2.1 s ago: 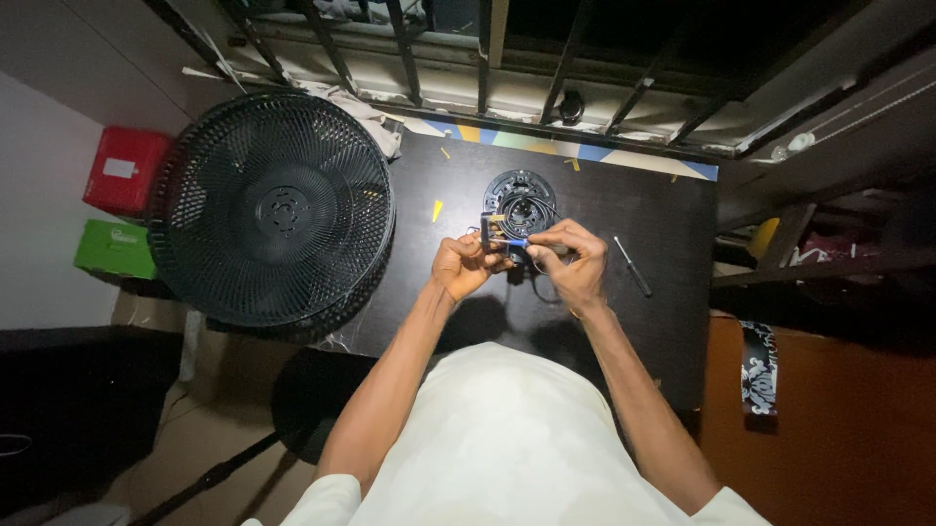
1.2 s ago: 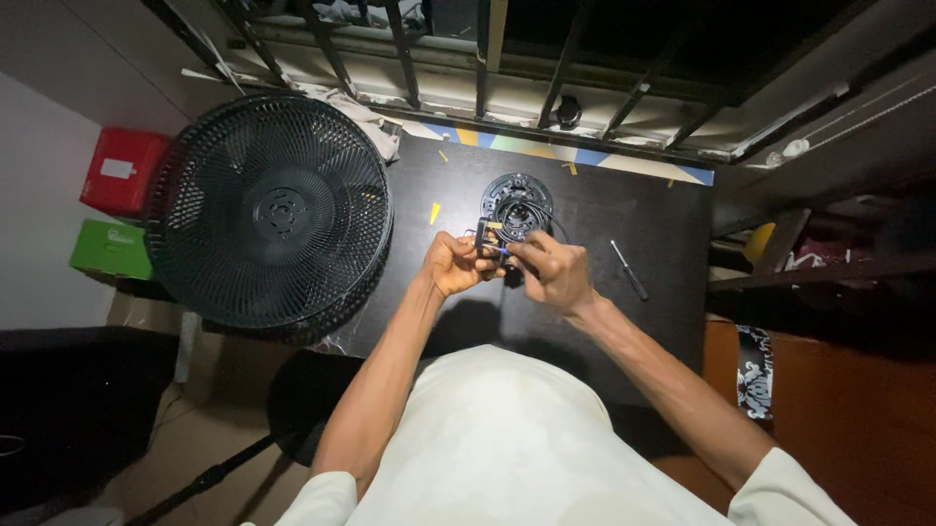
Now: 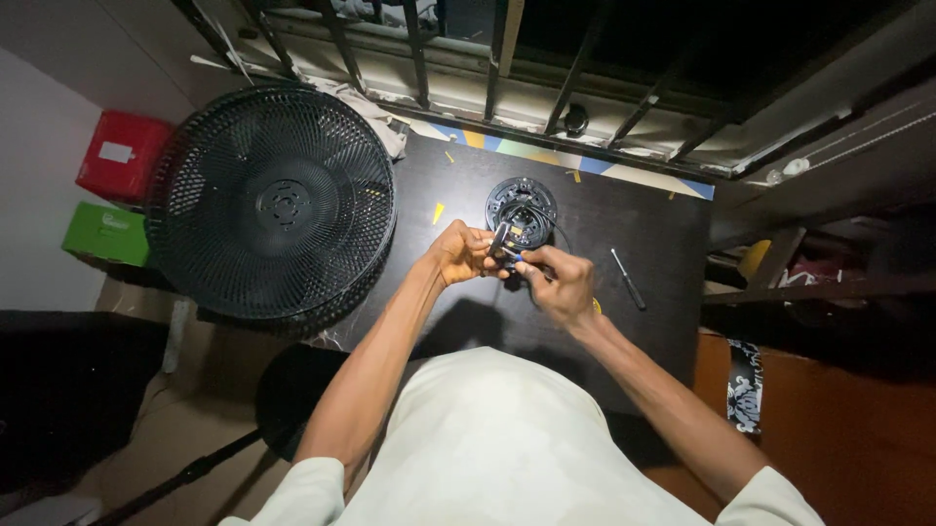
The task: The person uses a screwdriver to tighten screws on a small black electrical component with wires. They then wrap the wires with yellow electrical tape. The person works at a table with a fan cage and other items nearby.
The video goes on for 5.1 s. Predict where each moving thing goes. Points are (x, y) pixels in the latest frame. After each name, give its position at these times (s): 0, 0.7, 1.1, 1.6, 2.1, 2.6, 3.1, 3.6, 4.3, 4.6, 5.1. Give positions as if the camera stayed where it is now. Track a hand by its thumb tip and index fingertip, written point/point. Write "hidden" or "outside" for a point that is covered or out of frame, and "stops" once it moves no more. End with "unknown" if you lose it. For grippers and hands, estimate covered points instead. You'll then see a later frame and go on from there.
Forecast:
black electrical plug with cord: (505, 241) (525, 242) (542, 248) (542, 255) (546, 259) (552, 261) (544, 258) (536, 253) (539, 258) (528, 248) (543, 246)
small blue and clear screwdriver: (522, 259) (573, 270) (595, 268) (611, 267) (611, 277) stops
left hand: (484, 242)/(509, 244) (517, 249)/(526, 242) (534, 259)/(535, 241) (532, 264)/(535, 248) (535, 267)/(537, 250) (542, 270)/(546, 253) (535, 268)/(538, 253) (528, 264)/(530, 248) (527, 268)/(538, 246) (520, 254)/(529, 234) (526, 250)/(523, 245)
right hand: (520, 265)/(525, 258) (572, 275)/(558, 271) (582, 281)/(583, 274) (595, 279)/(599, 269) (599, 313)/(602, 313) (586, 318)/(589, 317) (569, 311)/(572, 307) (565, 309)/(564, 303) (576, 291)/(570, 286) (560, 247)/(550, 248) (559, 248)/(548, 248)

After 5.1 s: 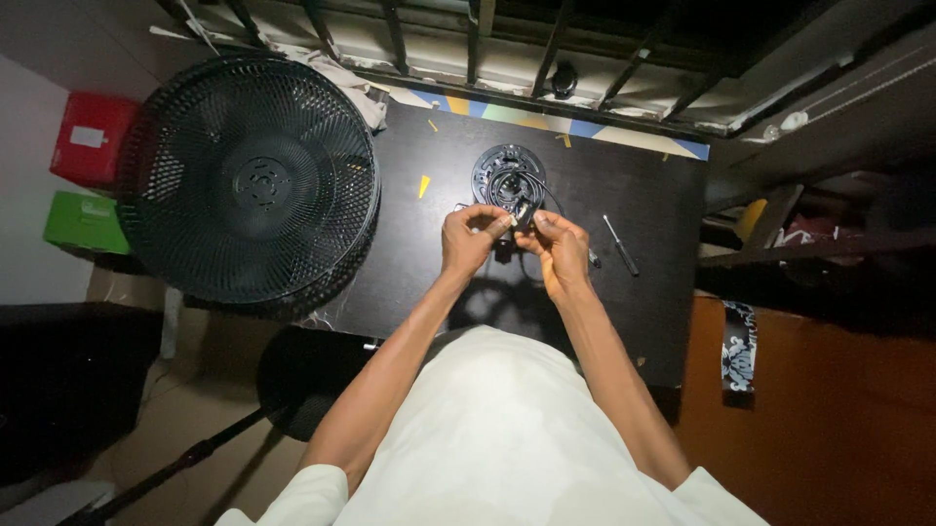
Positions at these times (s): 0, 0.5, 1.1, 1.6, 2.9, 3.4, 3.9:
black electrical plug with cord: (524, 215) (531, 212) (544, 216) (542, 220) (533, 221) (533, 209) (527, 213)
left hand: (506, 220)/(503, 214) (506, 231)/(514, 213) (509, 239)/(523, 219) (511, 237)/(529, 216) (517, 236)/(523, 217) (520, 228)/(516, 212) (522, 229)/(514, 211)
right hand: (540, 216)/(528, 217) (548, 217)/(539, 217) (563, 219)/(555, 216) (559, 219)/(551, 220) (547, 221)/(543, 223) (548, 218)/(543, 213) (545, 216)/(540, 214)

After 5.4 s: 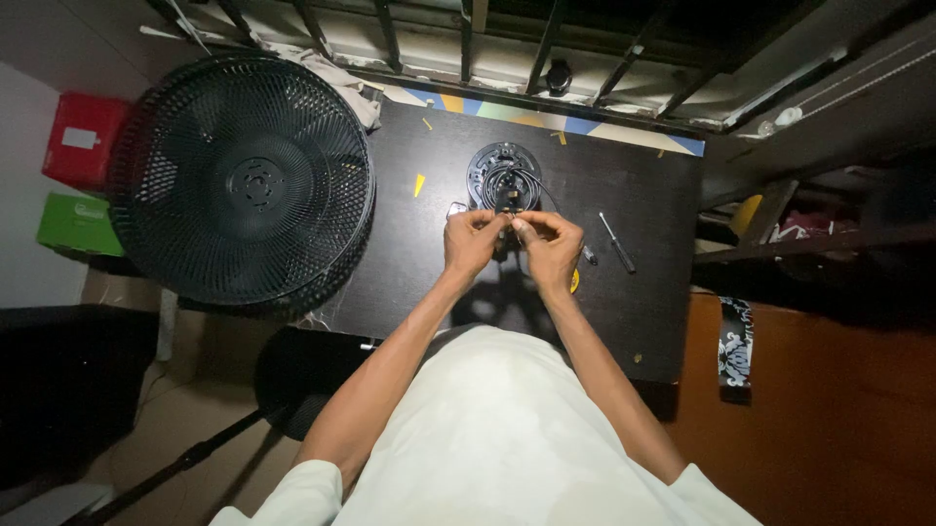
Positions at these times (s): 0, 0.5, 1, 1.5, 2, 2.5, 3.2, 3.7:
black electrical plug with cord: (509, 202) (509, 203) (514, 204) (517, 206) (517, 206) (518, 206) (522, 209) (521, 216)
left hand: (506, 216)/(506, 228) (506, 215)/(506, 227) (510, 219)/(509, 230) (513, 219)/(513, 223) (513, 221)/(514, 230) (513, 221)/(517, 229) (514, 226)/(517, 228) (516, 232)/(518, 234)
right hand: (516, 221)/(518, 213) (519, 223)/(524, 216) (519, 227)/(519, 218) (525, 223)/(527, 218) (526, 222)/(520, 220) (530, 221)/(520, 222) (528, 223)/(518, 228) (529, 229)/(518, 234)

